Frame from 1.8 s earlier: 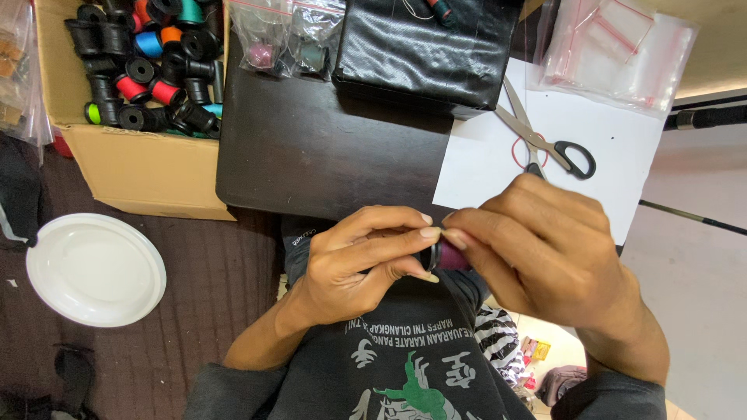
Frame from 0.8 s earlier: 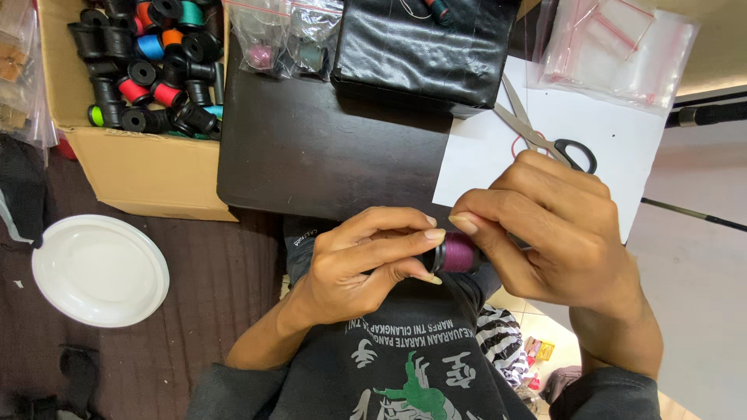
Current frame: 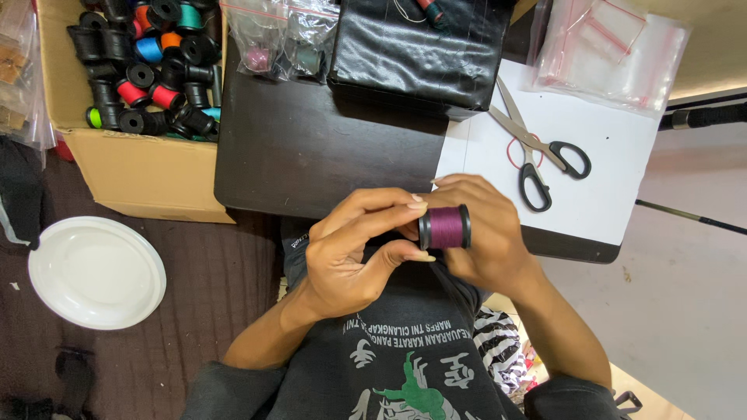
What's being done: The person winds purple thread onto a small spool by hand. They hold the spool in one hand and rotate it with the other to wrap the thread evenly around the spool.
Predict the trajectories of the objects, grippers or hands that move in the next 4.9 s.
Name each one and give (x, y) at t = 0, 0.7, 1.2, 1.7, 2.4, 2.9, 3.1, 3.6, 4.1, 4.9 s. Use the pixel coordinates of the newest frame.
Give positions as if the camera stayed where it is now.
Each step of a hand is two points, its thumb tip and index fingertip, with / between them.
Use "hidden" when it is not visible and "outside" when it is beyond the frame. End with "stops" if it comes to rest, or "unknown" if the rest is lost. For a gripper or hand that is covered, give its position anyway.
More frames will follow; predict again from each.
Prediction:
black spool of purple thread: (445, 228) (492, 217) (510, 223) (509, 232) (481, 221) (446, 211) (447, 215) (461, 238) (471, 255) (450, 205)
left hand: (422, 246)/(415, 207) (462, 231)/(467, 198) (480, 235)/(490, 203) (479, 238)/(489, 209) (452, 228)/(457, 200) (421, 222)/(420, 194) (423, 228)/(424, 197) (433, 244)/(439, 224) (444, 262)/(449, 239) (427, 218)/(427, 188)
right hand: (427, 226)/(419, 208) (490, 257)/(481, 251) (520, 258)/(514, 256) (523, 198)/(523, 198) (479, 188)/(469, 196) (418, 255)/(420, 238) (430, 283)/(426, 266) (464, 271)/(475, 263) (474, 191)/(466, 197) (433, 237)/(436, 235)

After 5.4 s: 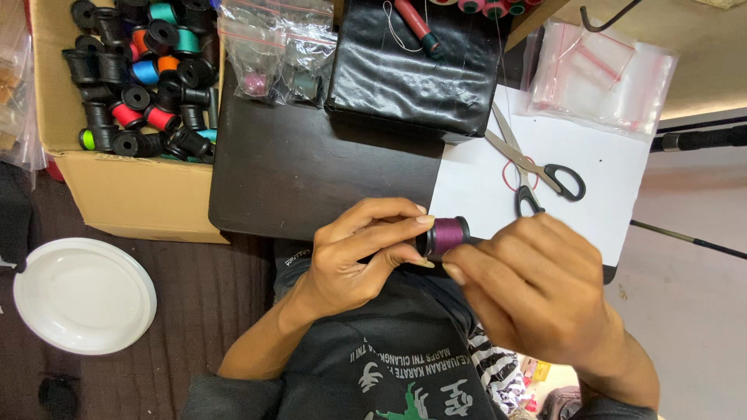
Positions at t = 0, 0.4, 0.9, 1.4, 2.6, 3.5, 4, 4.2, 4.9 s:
black spool of purple thread: (447, 237) (451, 248) (455, 256) (435, 218) (413, 230) (403, 206) (410, 217) (411, 218) (397, 208)
left hand: (420, 248)/(425, 220) (427, 255)/(430, 226) (429, 261)/(431, 240) (417, 232)/(412, 199) (420, 241)/(433, 203) (408, 233)/(390, 196) (412, 242)/(397, 206) (414, 243)/(396, 208) (392, 232)/(379, 200)
right hand: (455, 257)/(459, 260) (459, 219)/(458, 227) (449, 194)/(446, 202) (414, 235)/(417, 239) (421, 242)/(444, 198) (438, 247)/(432, 242) (436, 252)/(429, 244) (440, 255)/(432, 248) (446, 276)/(442, 270)

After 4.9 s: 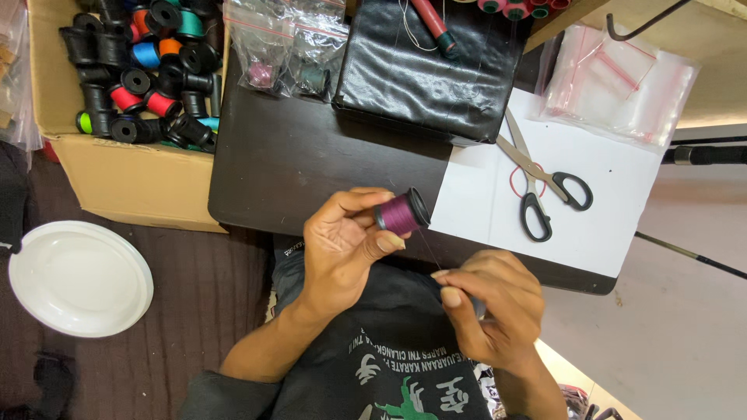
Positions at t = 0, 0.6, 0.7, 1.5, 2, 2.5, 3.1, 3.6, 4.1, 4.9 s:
black spool of purple thread: (402, 213) (394, 206) (393, 205) (419, 261) (434, 246) (419, 227) (414, 220) (409, 217) (418, 241) (428, 227)
left hand: (395, 238)/(383, 204) (382, 226)/(378, 195) (381, 227)/(375, 195) (402, 259)/(423, 225) (426, 268)/(428, 223) (414, 251)/(407, 212) (414, 249)/(399, 209) (396, 236)/(395, 202) (392, 233)/(422, 214) (416, 244)/(416, 215)
right hand: (448, 289)/(444, 281) (450, 285)/(440, 275) (450, 286)/(441, 275) (468, 232)/(459, 240) (467, 254)/(459, 257) (450, 277)/(441, 272) (448, 266)/(438, 271) (458, 265)/(445, 269) (471, 257)/(463, 268) (448, 279)/(438, 271)

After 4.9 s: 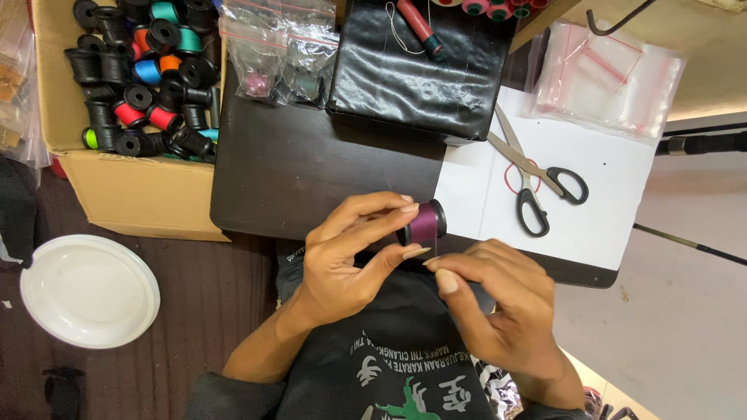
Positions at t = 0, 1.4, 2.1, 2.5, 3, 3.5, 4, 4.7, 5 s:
black spool of purple thread: (423, 224) (439, 241) (446, 239) (443, 240) (445, 241) (445, 244) (446, 241) (404, 192) (418, 215)
left hand: (412, 241)/(411, 212) (436, 269)/(420, 236) (430, 258)/(426, 236) (432, 257)/(424, 236) (430, 258)/(426, 238) (431, 259)/(426, 241) (439, 269)/(431, 230) (391, 211)/(390, 179) (397, 220)/(412, 197)
right hand: (444, 274)/(434, 268) (462, 259)/(450, 207) (462, 263)/(460, 216) (461, 263)/(459, 216) (459, 265)/(459, 217) (459, 266)/(458, 218) (463, 265)/(462, 216) (467, 265)/(458, 256) (471, 252)/(463, 257)

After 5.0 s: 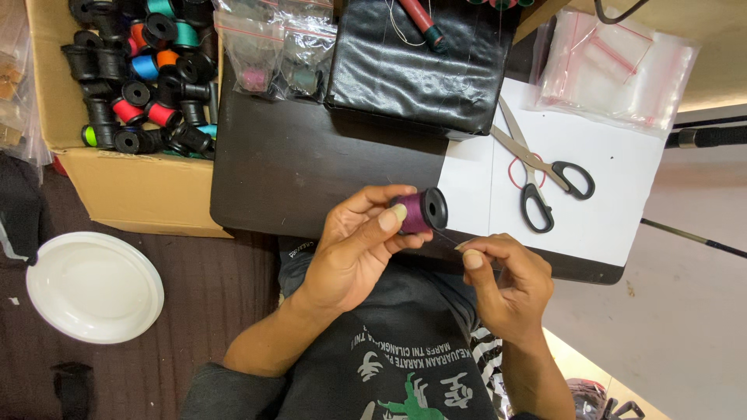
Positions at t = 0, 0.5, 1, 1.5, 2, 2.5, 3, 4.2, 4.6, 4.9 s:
black spool of purple thread: (418, 212) (418, 225) (435, 287) (417, 220) (412, 219) (411, 212) (420, 234) (420, 214) (423, 220) (411, 211)
left hand: (396, 218)/(412, 194) (394, 227)/(416, 200) (419, 282)/(443, 251) (410, 240)/(405, 201) (406, 240)/(397, 205) (401, 234)/(391, 202) (395, 231)/(416, 214) (412, 236)/(406, 201) (417, 245)/(405, 209) (401, 235)/(392, 202)
right hand: (472, 249)/(464, 255) (475, 254)/(468, 256) (519, 222)/(520, 243) (458, 293)/(451, 279) (451, 284)/(437, 275) (449, 266)/(438, 260) (458, 256)/(449, 260) (444, 265)/(433, 262) (450, 264)/(438, 252) (459, 258)/(444, 251)

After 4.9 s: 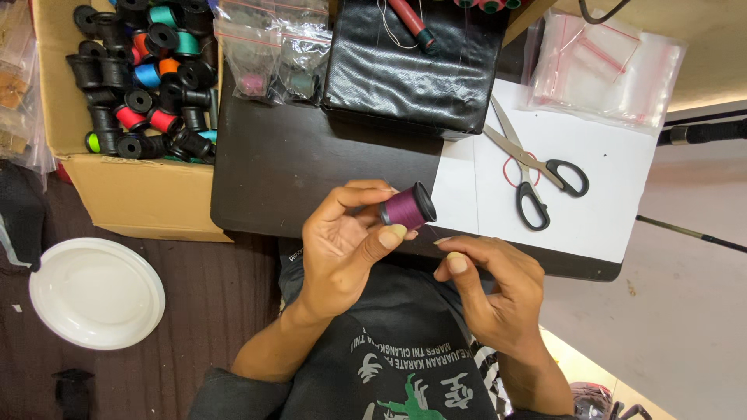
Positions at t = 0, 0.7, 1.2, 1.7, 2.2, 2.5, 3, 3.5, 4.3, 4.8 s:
black spool of purple thread: (407, 209) (411, 218) (419, 262) (427, 241) (413, 215) (411, 212) (403, 203) (401, 200) (431, 269) (427, 227)
left hand: (398, 233)/(388, 200) (384, 222)/(400, 203) (399, 248)/(429, 225) (415, 253)/(429, 218) (404, 235)/(401, 204) (407, 238)/(394, 206) (395, 226)/(382, 195) (385, 218)/(383, 188) (410, 261)/(436, 233) (417, 246)/(414, 210)
right hand: (455, 254)/(441, 248) (461, 256)/(460, 262) (450, 253)/(470, 263) (453, 249)/(478, 270) (438, 260)/(432, 260) (439, 257)/(430, 248) (450, 264)/(446, 263) (468, 254)/(468, 276) (487, 229)/(475, 242) (461, 274)/(452, 265)

